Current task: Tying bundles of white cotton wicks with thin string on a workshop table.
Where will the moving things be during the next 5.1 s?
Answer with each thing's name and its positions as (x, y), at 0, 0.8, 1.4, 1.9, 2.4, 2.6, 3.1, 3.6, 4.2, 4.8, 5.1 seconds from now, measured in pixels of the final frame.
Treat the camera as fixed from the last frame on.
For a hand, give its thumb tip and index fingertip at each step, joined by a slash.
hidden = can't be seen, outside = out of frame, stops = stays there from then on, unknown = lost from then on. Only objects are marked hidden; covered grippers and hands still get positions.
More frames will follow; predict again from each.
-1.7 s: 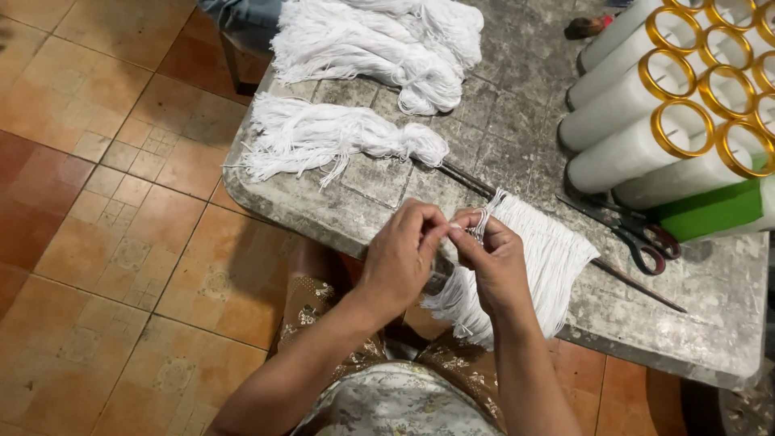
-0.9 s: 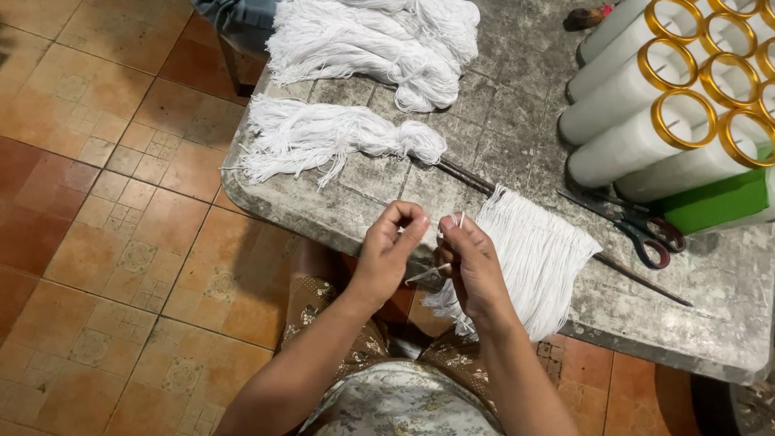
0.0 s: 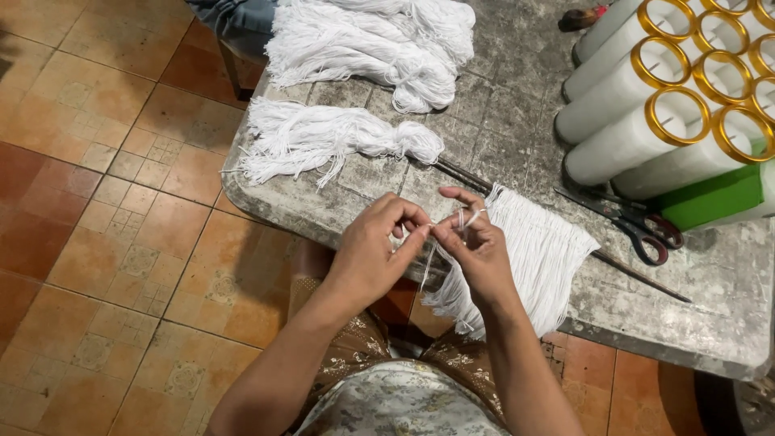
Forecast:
small bunch of white wick strings: (463, 220) (464, 230) (487, 217) (448, 157) (502, 274) (477, 230) (545, 193) (460, 205) (398, 196) (425, 209) (424, 205)
left hand: (424, 235)/(424, 230) (422, 257)/(413, 280) (392, 193)/(386, 195) (401, 168)/(407, 159) (393, 153)/(400, 137) (420, 163)/(446, 178) (365, 200)/(370, 183) (354, 226)/(346, 222) (341, 216)/(333, 221) (339, 218)/(332, 221) (372, 200)/(372, 203)
right hand: (431, 230)/(430, 232) (519, 197)/(477, 181) (484, 165)/(483, 178) (431, 164)/(436, 161) (490, 305)/(476, 310) (451, 253)/(477, 238) (525, 202)/(539, 195) (465, 184)/(446, 181) (369, 206)/(371, 193) (423, 186)/(397, 199) (379, 220)/(381, 214)

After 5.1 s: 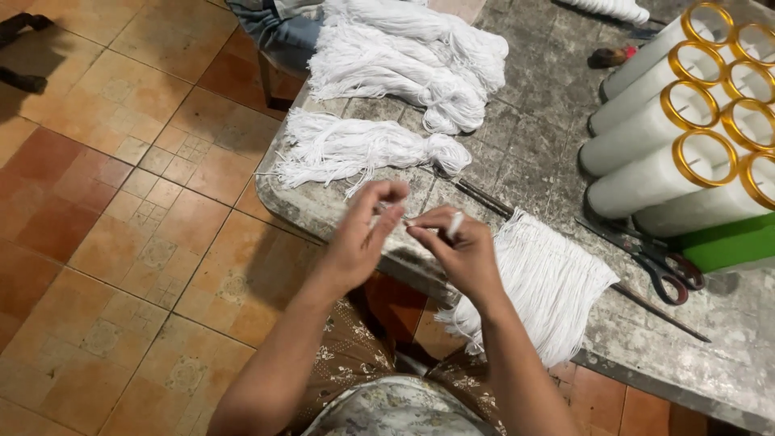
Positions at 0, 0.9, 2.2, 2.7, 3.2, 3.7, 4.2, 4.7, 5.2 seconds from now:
small bunch of white wick strings: (454, 225) (478, 226) (493, 244) (485, 239) (490, 242) (498, 239) (485, 247) (489, 237) (483, 243)
left hand: (406, 216)/(405, 219) (425, 231)/(426, 224) (458, 231)/(454, 233) (456, 239)/(448, 239) (433, 225)/(434, 236) (449, 244)/(444, 258) (448, 251)/(444, 247) (463, 252)/(457, 252) (437, 238)/(443, 222)
right hand: (409, 236)/(411, 230) (432, 233)/(436, 226) (463, 247)/(468, 243) (465, 236)/(463, 244) (468, 234)/(460, 244) (445, 254)/(450, 251) (448, 261)/(443, 261) (535, 223)/(474, 192) (571, 222)/(559, 219)

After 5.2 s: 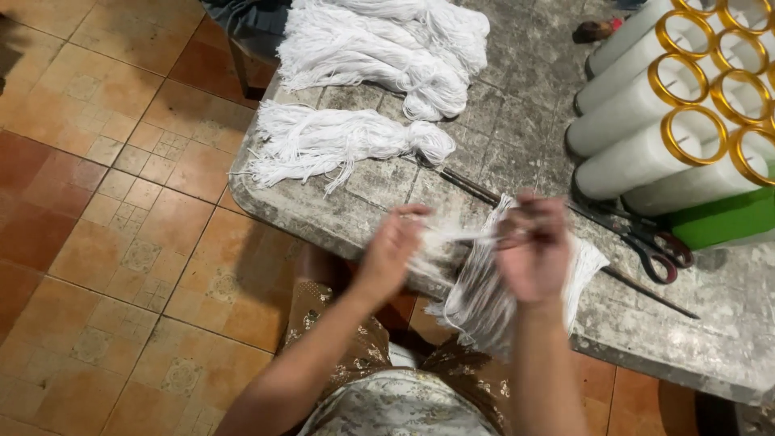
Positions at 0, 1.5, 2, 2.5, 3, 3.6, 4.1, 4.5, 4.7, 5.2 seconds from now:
small bunch of white wick strings: (466, 235) (450, 156) (483, 322) (524, 192) (498, 188) (469, 200) (419, 200) (414, 198) (398, 214) (558, 211)
left hand: (419, 232)/(424, 215) (404, 166)/(407, 158) (395, 164)/(406, 147) (402, 217)/(427, 199) (468, 230)/(463, 183) (351, 197)/(350, 192) (347, 202)/(340, 201) (347, 215)/(339, 215) (368, 220)/(363, 215) (366, 208)/(366, 211)
right hand: (556, 208)/(543, 207) (431, 166)/(439, 165) (442, 306)/(458, 310) (479, 196)/(493, 197) (449, 199)/(461, 185) (423, 207)/(437, 206) (387, 211)/(400, 209) (379, 219)/(392, 208) (366, 230)/(378, 224) (521, 202)/(531, 208)

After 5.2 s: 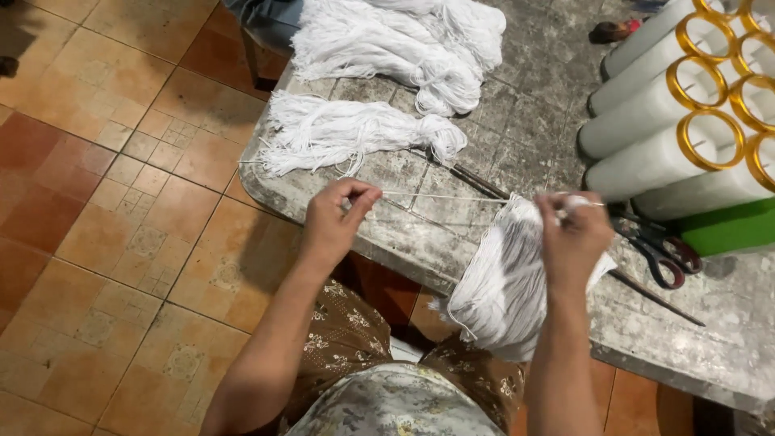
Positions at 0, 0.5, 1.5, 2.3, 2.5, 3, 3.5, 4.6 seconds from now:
small bunch of white wick strings: (572, 206) (471, 203) (498, 224) (485, 227) (481, 229) (489, 223) (501, 225) (485, 234)
left hand: (380, 196)/(379, 199) (418, 230)/(419, 230) (471, 258)/(459, 238) (461, 230)/(456, 234) (441, 216)/(440, 226) (460, 235)/(456, 239) (442, 259)/(442, 267) (484, 256)/(472, 233)
right hand: (534, 196)/(544, 203) (437, 221)/(445, 217) (462, 221)/(468, 219) (470, 226)/(466, 235) (468, 227)/(466, 239) (478, 221)/(457, 227) (456, 226)/(465, 224) (512, 216)/(496, 207)

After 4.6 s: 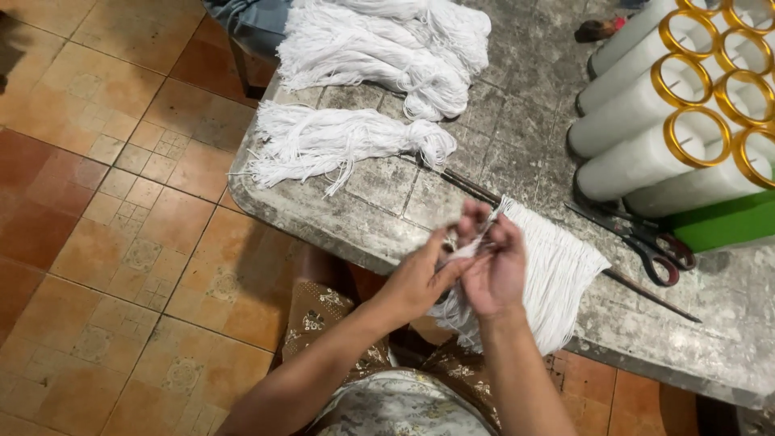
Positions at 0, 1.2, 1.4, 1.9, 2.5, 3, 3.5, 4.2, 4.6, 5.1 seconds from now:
small bunch of white wick strings: (475, 240) (518, 378) (507, 205) (571, 192) (423, 202) (422, 202) (415, 205) (464, 206) (452, 216) (489, 234)
left hand: (473, 263)/(461, 238) (403, 158)/(416, 159) (440, 214)/(473, 205) (357, 194)/(360, 187) (375, 208)/(367, 209) (352, 202)/(342, 198) (357, 177)/(367, 153) (407, 226)/(404, 218) (426, 248)/(427, 244) (438, 246)/(456, 236)
right hand: (501, 219)/(485, 211) (473, 407)/(496, 412) (451, 224)/(462, 209) (535, 203)/(548, 197) (393, 213)/(404, 211) (393, 214)/(402, 211) (380, 219)/(385, 210) (444, 221)/(459, 211) (414, 229)/(412, 211) (454, 246)/(463, 234)

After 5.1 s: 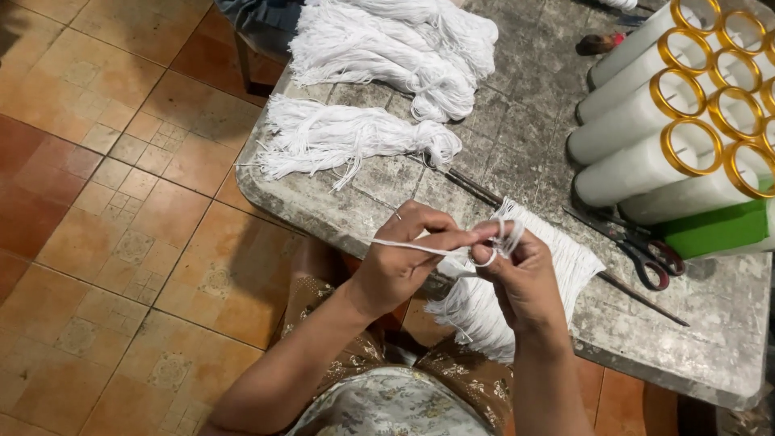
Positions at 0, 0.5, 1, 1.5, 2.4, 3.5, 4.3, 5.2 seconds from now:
wooden stick hung with white wicks: (557, 257) (557, 257) (557, 257) (557, 257) (557, 257) (557, 257) (630, 281) (569, 253)
small bunch of white wick strings: (503, 236) (499, 233) (485, 234) (449, 251) (483, 237) (513, 267) (591, 345) (594, 286)
left hand: (455, 245)/(473, 236) (474, 262)/(464, 237) (453, 235)/(451, 234) (425, 220)/(430, 229) (458, 246)/(456, 255) (474, 247)/(483, 266) (499, 223)/(507, 211) (355, 228)/(341, 220)
right hand: (466, 247)/(474, 236) (461, 231)/(466, 229) (463, 232)/(461, 236) (466, 230)/(447, 241) (484, 231)/(453, 233) (541, 279)/(525, 285) (591, 354)/(581, 352) (639, 271)/(628, 267)

